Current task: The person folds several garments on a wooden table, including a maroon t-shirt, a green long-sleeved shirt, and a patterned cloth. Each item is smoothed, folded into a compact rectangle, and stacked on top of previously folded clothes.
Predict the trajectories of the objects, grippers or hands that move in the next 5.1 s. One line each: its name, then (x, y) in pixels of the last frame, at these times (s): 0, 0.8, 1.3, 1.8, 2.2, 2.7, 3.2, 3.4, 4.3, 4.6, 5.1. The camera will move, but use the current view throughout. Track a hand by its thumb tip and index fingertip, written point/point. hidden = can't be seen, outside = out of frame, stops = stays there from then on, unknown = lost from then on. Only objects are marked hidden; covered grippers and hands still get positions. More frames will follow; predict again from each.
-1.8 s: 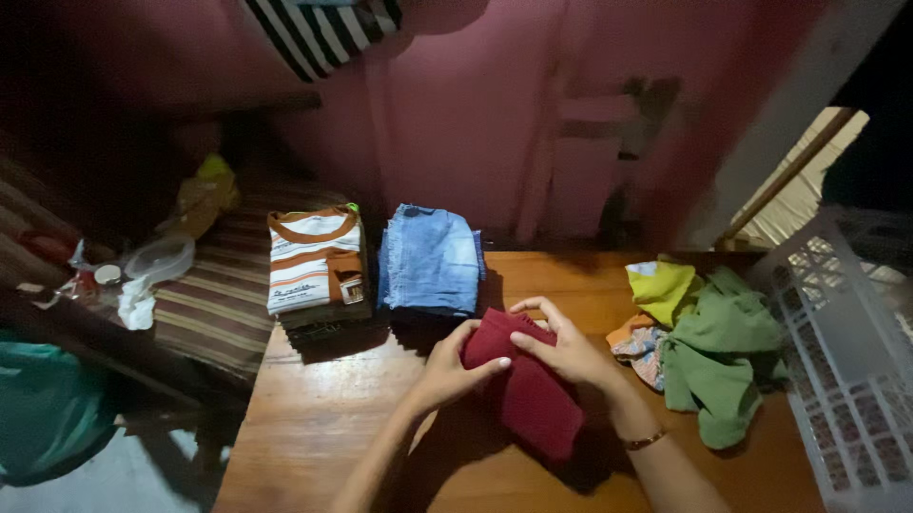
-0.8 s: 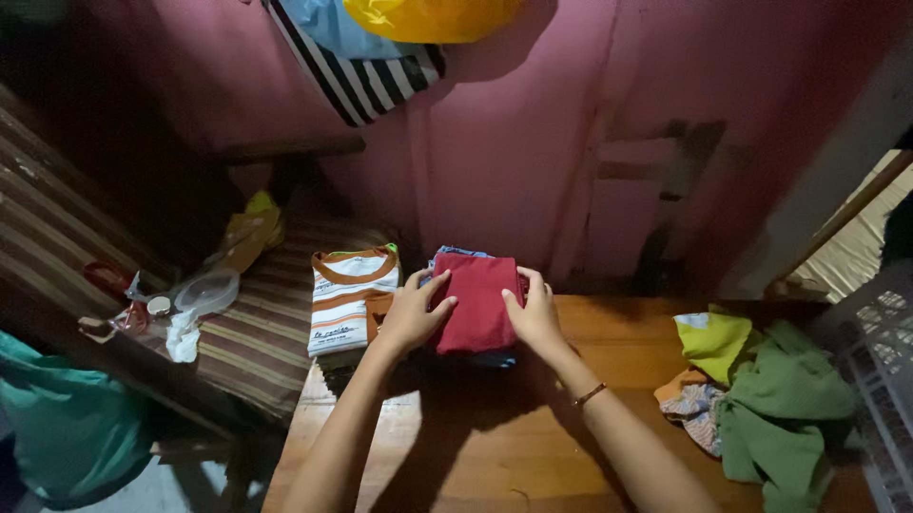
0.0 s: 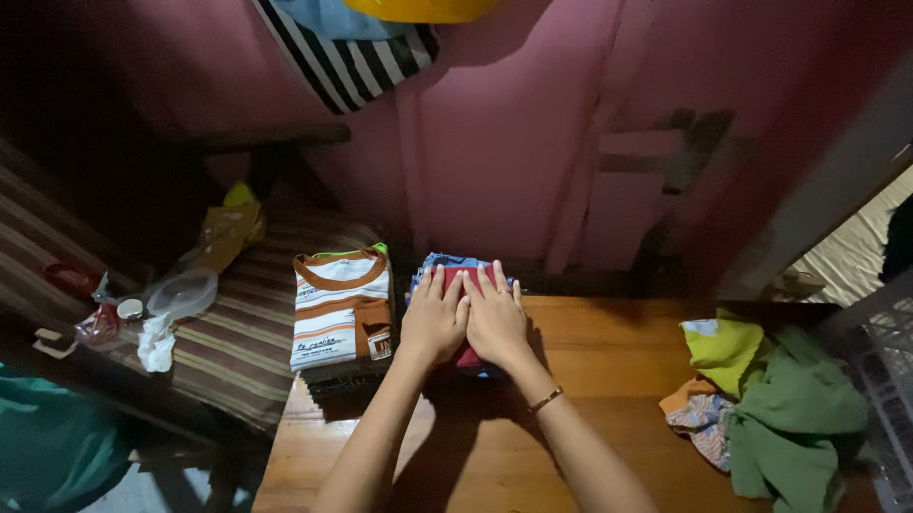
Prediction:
light green ribbed garment: (792, 422) (792, 422) (792, 422) (814, 415) (794, 395) (732, 439) (661, 445) (576, 449) (487, 472) (500, 477) (502, 472)
left hand: (467, 299)/(457, 271) (515, 313)/(510, 268) (689, 399)/(708, 342) (784, 442)/(798, 409) (796, 390)/(760, 371) (721, 360)/(720, 389) (668, 344)/(692, 378) (562, 347)/(591, 373) (443, 382)/(450, 415) (485, 423)/(459, 386) (453, 427)/(450, 410)
right hand: (469, 303)/(466, 273) (526, 329)/(521, 273) (725, 406)/(730, 344) (820, 424)/(844, 418) (794, 430)/(816, 413) (819, 404)/(844, 405) (741, 398)/(752, 411) (627, 389)/(634, 400) (488, 409)/(495, 404) (490, 404)/(504, 406) (532, 411)/(534, 384)

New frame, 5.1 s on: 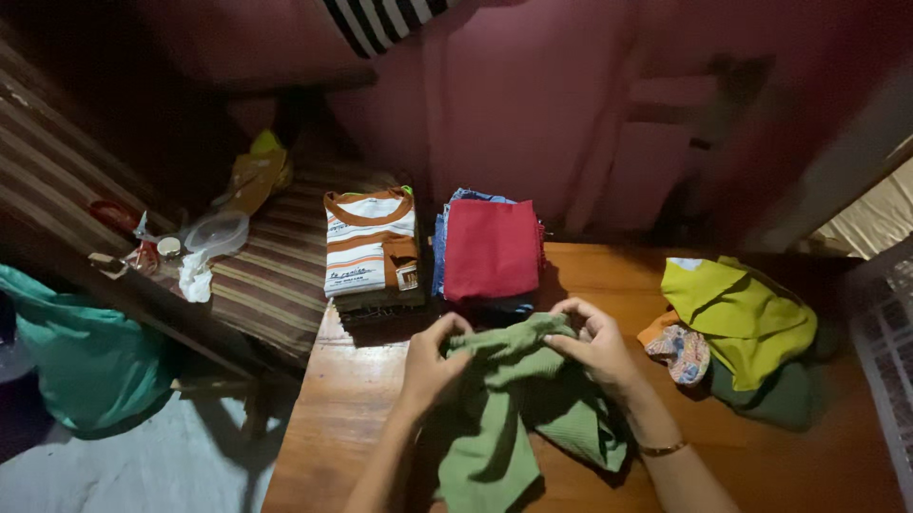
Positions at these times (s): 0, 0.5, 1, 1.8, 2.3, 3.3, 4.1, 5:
light green ribbed garment: (514, 399) (503, 401) (504, 404) (500, 409) (497, 419) (503, 418) (512, 417) (541, 411)
left hand: (470, 349)/(467, 335) (471, 328)/(466, 327) (480, 345)/(481, 331) (453, 391)/(429, 342) (437, 359)/(418, 377) (471, 372)/(467, 345) (491, 385)/(464, 329) (477, 379)/(448, 329)
right hand: (545, 337)/(547, 313) (568, 368)/(590, 339) (588, 345)/(594, 328) (600, 346)/(598, 321) (600, 334)/(594, 347) (573, 346)/(603, 337) (566, 372)/(579, 324) (551, 356)/(559, 326)

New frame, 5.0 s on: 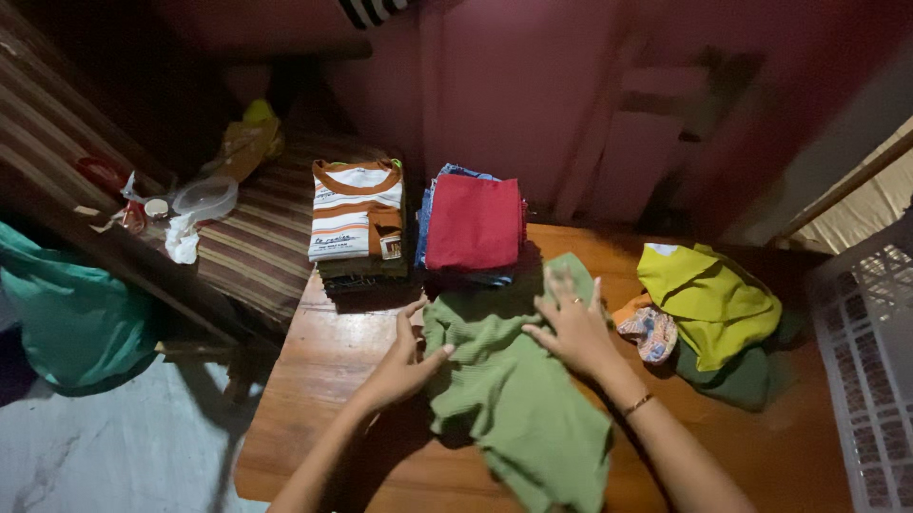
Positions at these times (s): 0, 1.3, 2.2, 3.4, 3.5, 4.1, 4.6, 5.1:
light green ribbed garment: (511, 378) (521, 365) (515, 362) (525, 374) (520, 371) (509, 373) (509, 369) (506, 360)
left hand: (451, 346)/(426, 298) (447, 385)/(425, 347) (480, 469)/(496, 377) (428, 378)/(428, 367) (427, 373)/(417, 365) (421, 382)/(408, 375) (410, 386)/(406, 378) (422, 366)/(413, 349)
right hand: (526, 329)/(536, 301) (575, 347)/(594, 334) (539, 442)/(542, 366) (577, 361)/(574, 338) (566, 330)/(567, 309) (541, 300)/(542, 294) (565, 312)/(562, 289) (557, 297)/(565, 280)

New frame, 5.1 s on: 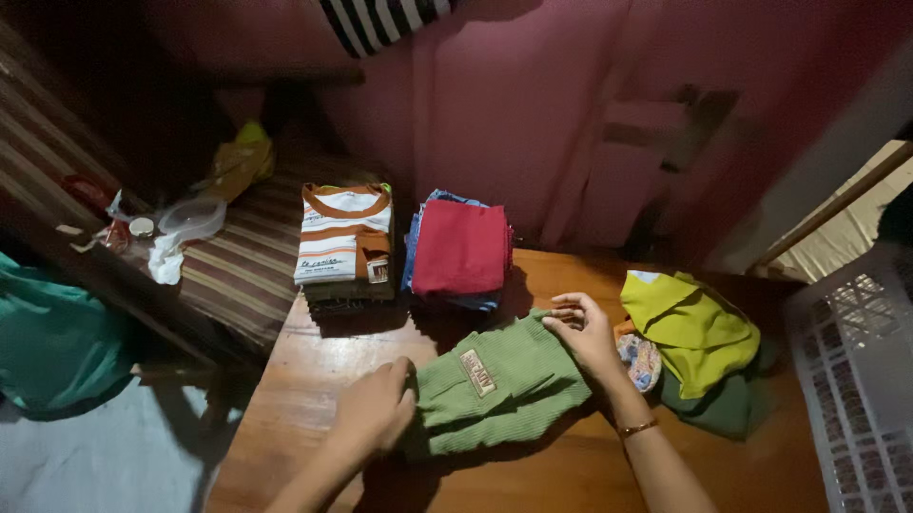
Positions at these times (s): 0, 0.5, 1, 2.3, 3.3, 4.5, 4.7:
light green ribbed garment: (496, 385) (498, 377) (493, 376) (494, 375) (518, 391) (543, 379) (556, 364)
left hand: (411, 390)/(402, 372) (506, 400)/(513, 360) (506, 411)/(508, 354) (475, 350)/(444, 321) (503, 347)/(479, 331) (521, 368)/(520, 348) (528, 343)/(533, 332)
right hand: (547, 322)/(556, 305) (533, 312)/(560, 276) (557, 370)/(558, 320) (529, 384)/(567, 325) (559, 372)/(587, 322) (572, 401)/(562, 351) (592, 380)/(574, 327)

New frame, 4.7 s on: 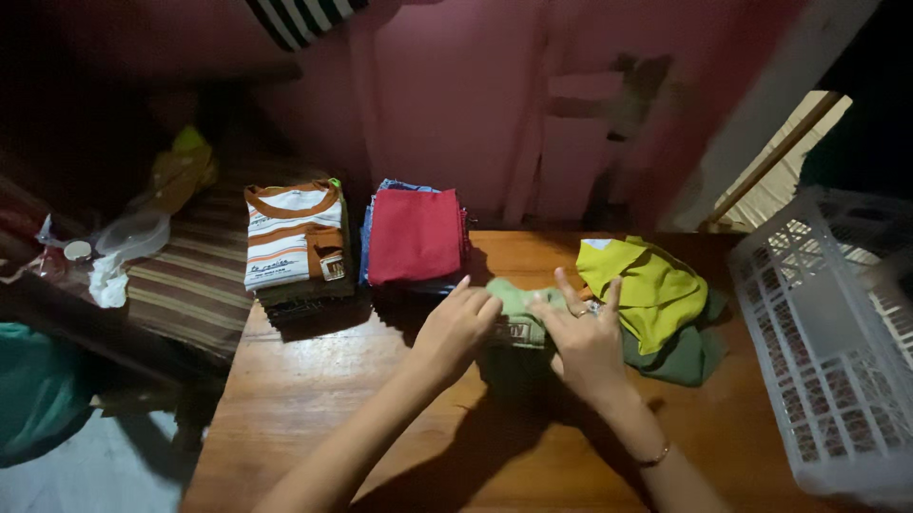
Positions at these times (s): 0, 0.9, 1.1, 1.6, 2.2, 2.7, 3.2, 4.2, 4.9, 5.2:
light green ribbed garment: (516, 339) (513, 367) (514, 371) (527, 371) (517, 362) (510, 357) (503, 347) (519, 320) (538, 311) (575, 310)
left hand: (487, 322)/(491, 310) (477, 414)/(469, 361) (486, 344)/(459, 326) (508, 361)/(483, 337) (481, 306)/(479, 301) (511, 347)/(512, 311) (499, 338)/(502, 305) (489, 367)/(497, 337) (533, 355)/(514, 294) (565, 349)/(547, 281)
right hand: (553, 349)/(529, 300) (552, 360)/(564, 331) (538, 339)/(542, 333) (540, 349)/(534, 324) (542, 312)/(553, 297) (503, 358)/(517, 311) (499, 369)/(503, 326) (515, 376)/(515, 363) (535, 363)/(554, 311) (566, 362)/(582, 303)

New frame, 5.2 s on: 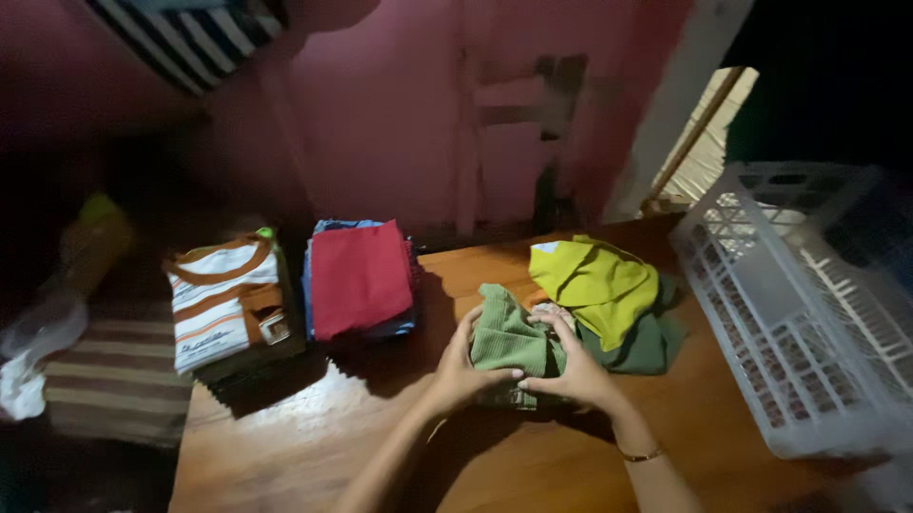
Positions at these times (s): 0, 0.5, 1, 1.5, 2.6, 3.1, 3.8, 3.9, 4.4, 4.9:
light green ribbed garment: (514, 346) (625, 322) (657, 306) (670, 315) (779, 293) stops
left hand: (519, 373)/(491, 304) (583, 367)/(568, 292) (592, 330)/(568, 300) (629, 367)/(619, 314) (667, 330)/(672, 309) (664, 328)/(673, 303) (640, 317)/(634, 306) (641, 316)/(638, 301) (644, 320)/(636, 296) (621, 315)/(631, 294)
right hand: (522, 384)/(529, 320) (590, 380)/(615, 302) (606, 344)/(648, 302) (595, 341)/(620, 302) (677, 340)/(696, 314) (681, 339)/(714, 315) (660, 324)/(686, 296) (648, 328)/(664, 299) (657, 328)/(700, 306) (639, 326)/(680, 304)

